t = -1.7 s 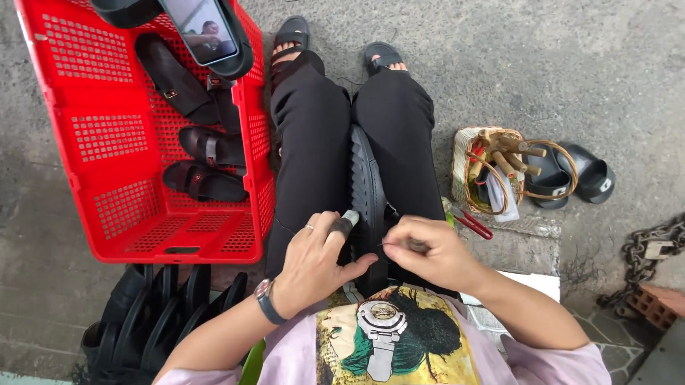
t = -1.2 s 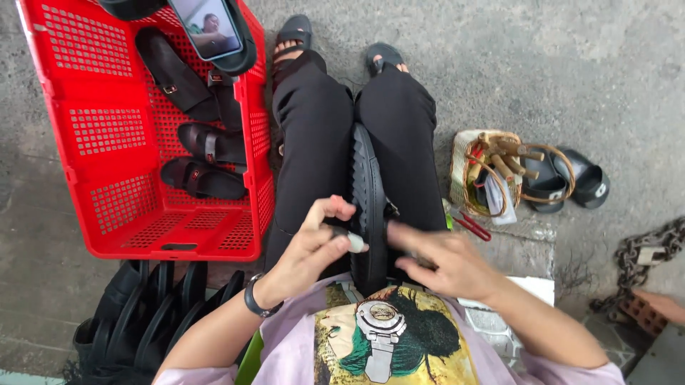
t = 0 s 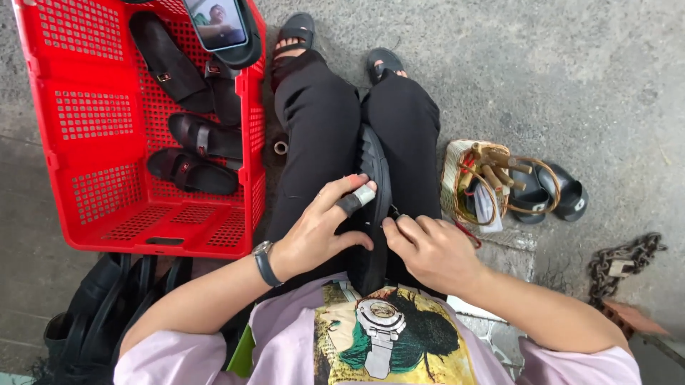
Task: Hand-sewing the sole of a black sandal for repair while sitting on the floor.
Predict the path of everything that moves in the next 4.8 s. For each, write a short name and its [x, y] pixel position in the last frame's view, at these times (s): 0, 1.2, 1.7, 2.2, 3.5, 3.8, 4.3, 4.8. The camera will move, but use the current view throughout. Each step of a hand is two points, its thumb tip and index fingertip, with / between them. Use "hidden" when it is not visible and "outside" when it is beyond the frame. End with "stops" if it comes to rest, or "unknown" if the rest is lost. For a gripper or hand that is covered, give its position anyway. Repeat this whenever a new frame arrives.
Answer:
wooden-handled sewing awl: [405, 227] [415, 242] [422, 262] [425, 239] [404, 229] [427, 234] [433, 256] [425, 257]
black sewing thread: hidden [306, 226] [394, 211] [399, 198] [354, 223] [368, 229] [391, 239] [389, 220]
left hand: [377, 245]/[370, 190] [380, 264]/[366, 268] [366, 245]/[348, 251] [342, 101]/[369, 129] [357, 231]/[364, 220] [376, 229]/[357, 229] [375, 252]/[359, 257] [359, 231]/[368, 241]
right hand: [409, 243]/[385, 222] [421, 251]/[402, 241] [405, 259]/[396, 253] [403, 233]/[389, 226] [393, 235]/[391, 216] [435, 238]/[405, 217] [448, 247]/[437, 252] [404, 252]/[396, 239]

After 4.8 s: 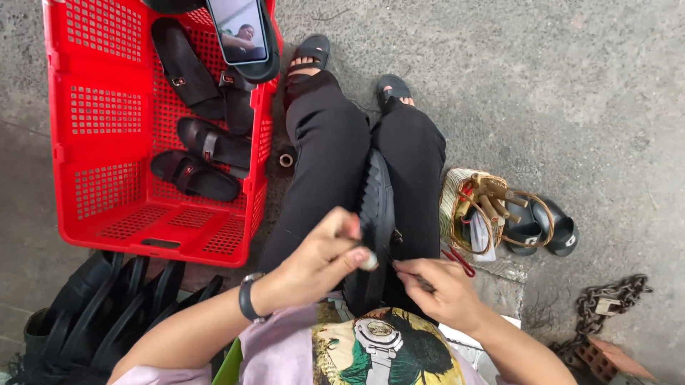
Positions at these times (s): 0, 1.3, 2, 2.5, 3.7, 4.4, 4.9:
black sandal with ribbed sole: [375, 222] [370, 230] [371, 229] [368, 223] [368, 238] [375, 211] [375, 211]
wooden-handled sewing awl: [423, 282] [404, 242] [417, 250] [440, 268] [599, 281] [436, 263] [424, 235]
black sewing thread: [392, 244] hidden hidden [299, 232] [406, 256] [396, 221] [352, 197]
left hand: [363, 254]/[371, 263] [381, 255]/[358, 230] [370, 251]/[361, 229] [382, 269]/[373, 275] [380, 279]/[368, 227] [370, 180]/[370, 202] [310, 159]/[307, 147]
right hand: [402, 275]/[396, 262] [399, 249]/[389, 232] [409, 255]/[394, 237] [423, 275]/[425, 249] [657, 263]/[653, 259] [408, 254]/[399, 243] [425, 238]/[403, 221]

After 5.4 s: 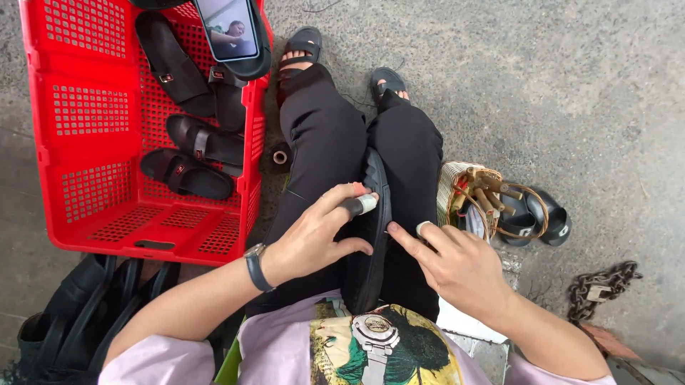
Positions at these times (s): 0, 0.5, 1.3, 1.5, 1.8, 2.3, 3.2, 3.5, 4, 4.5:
black sandal with ribbed sole: [370, 228] [375, 214] [381, 199] [381, 203] [377, 211] [382, 208] [373, 214] [373, 214] [372, 213] [372, 188]
wooden-handled sewing awl: [420, 240] [407, 232] [457, 237] [444, 257] [445, 260] [466, 278] [431, 232] [426, 217] [424, 220] [405, 215]
black sewing thread: [300, 198] [301, 200] [303, 203] [310, 207] [308, 211] [315, 206] [378, 176] [353, 190] [321, 190] [286, 191]
left hand: [377, 249]/[354, 221] [379, 245]/[350, 234] [399, 235]/[378, 231] [388, 231]/[398, 229] [378, 256]/[363, 262] [390, 247]/[375, 255] [365, 90]/[376, 126] [338, 179]/[331, 165] [387, 225]/[363, 201] [368, 224]/[376, 217]
right hand: [421, 250]/[392, 229] [401, 243]/[401, 225] [459, 250]/[430, 225] [451, 262]/[421, 245] [455, 257]/[435, 253] [456, 265]/[445, 268] [411, 226]/[400, 216] [426, 224]/[396, 206] [421, 226]/[396, 206] [399, 222]/[398, 204]

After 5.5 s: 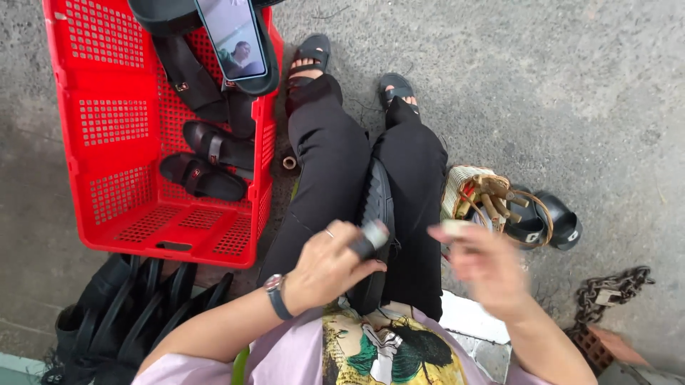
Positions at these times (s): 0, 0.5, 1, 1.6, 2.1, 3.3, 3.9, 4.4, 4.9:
black sandal with ribbed sole: [376, 225] [369, 220] [369, 220] [363, 230] [372, 229] [370, 233] [370, 233] [365, 253] [384, 237]
wooden-handled sewing awl: [462, 255] [435, 261] [423, 225] [401, 227] [404, 229] [430, 261] [424, 227] [400, 256] [408, 282]
black sewing thread: [356, 226] [393, 230] [355, 197] [360, 211] [365, 222] [401, 234] [353, 187] hidden hidden
left hand: [384, 262]/[363, 244] [370, 172]/[388, 181] [302, 133]/[288, 146] [379, 238]/[356, 214] [365, 230]/[365, 214] [377, 224]/[370, 238] [319, 116]/[332, 139] [332, 278]/[309, 238] [378, 316]/[365, 290]
right hand: [462, 259]/[459, 226] [412, 252]/[402, 244] [423, 231]/[398, 213] [399, 233]/[391, 220] [397, 238]/[396, 218] [412, 252]/[405, 252] [402, 228]/[396, 224] [373, 251]/[386, 213] [383, 278]/[402, 239]

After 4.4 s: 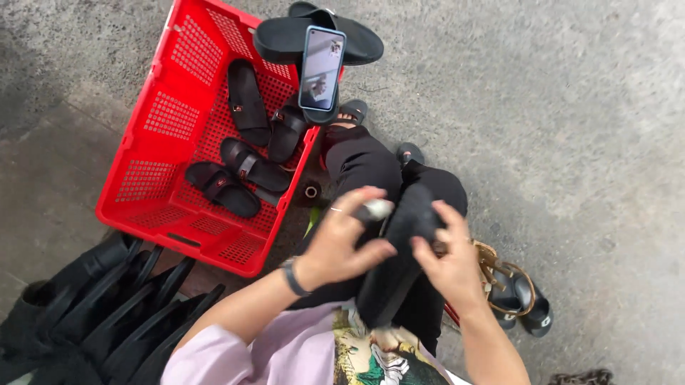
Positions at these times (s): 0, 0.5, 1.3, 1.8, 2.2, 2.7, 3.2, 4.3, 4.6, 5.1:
black sandal with ribbed sole: [398, 252] [413, 247] [408, 231] [408, 233] [416, 228] [414, 230] [417, 221] [418, 221] [414, 224] [414, 224]
wooden-handled sewing awl: [440, 247] [440, 275] [453, 248] [455, 247] [438, 244] [443, 241] [455, 253] [488, 257] [463, 273] [457, 252]
black sewing thread: hidden hidden hidden hidden hidden [410, 229] [370, 203] [447, 235] [439, 242] [422, 194]
left hand: [392, 244]/[384, 203] [406, 307]/[407, 269] [424, 254]/[429, 205] [421, 251]/[429, 205] [425, 246]/[416, 208] [410, 238]/[412, 222] [432, 247]/[414, 251] [422, 248]/[419, 226] [433, 224]/[418, 238] [426, 133]/[428, 159]
right hand: [418, 239]/[432, 211] [419, 268]/[441, 236] [451, 254]/[435, 231] [456, 253]/[433, 228] [433, 250]/[430, 233] [433, 247]/[433, 231] [459, 261]/[444, 242] [477, 277]/[478, 239] [446, 264]/[439, 255] [442, 245]/[437, 234]

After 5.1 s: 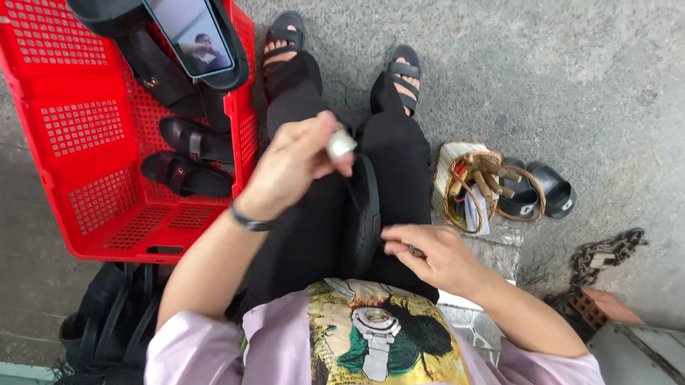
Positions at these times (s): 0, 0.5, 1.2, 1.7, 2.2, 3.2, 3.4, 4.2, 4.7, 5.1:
wooden-handled sewing awl: [414, 251] [410, 237] [412, 233] [400, 230] [396, 236] [402, 249] [456, 256] [403, 245] [404, 244] [428, 249]
black sewing thread: [353, 198] hidden hidden hidden [268, 235] [282, 235] [400, 253] [297, 230] [299, 234] [395, 247]
left hand: [332, 117]/[347, 152] [369, 252]/[353, 218] [370, 247]/[357, 207] [373, 248]/[346, 218] [352, 261]/[358, 255] [368, 276]/[349, 278] [373, 261]/[355, 270] [380, 258]/[368, 262] [375, 258]/[365, 263] [366, 254]/[342, 240]
right hand: [396, 246]/[387, 234] [414, 246]/[383, 230] [420, 241]/[387, 224] [394, 237]/[388, 222] [391, 243]/[380, 223] [418, 255]/[409, 244] [452, 258]/[448, 242] [411, 256]/[400, 248] [414, 255]/[401, 242] [418, 260]/[421, 215]

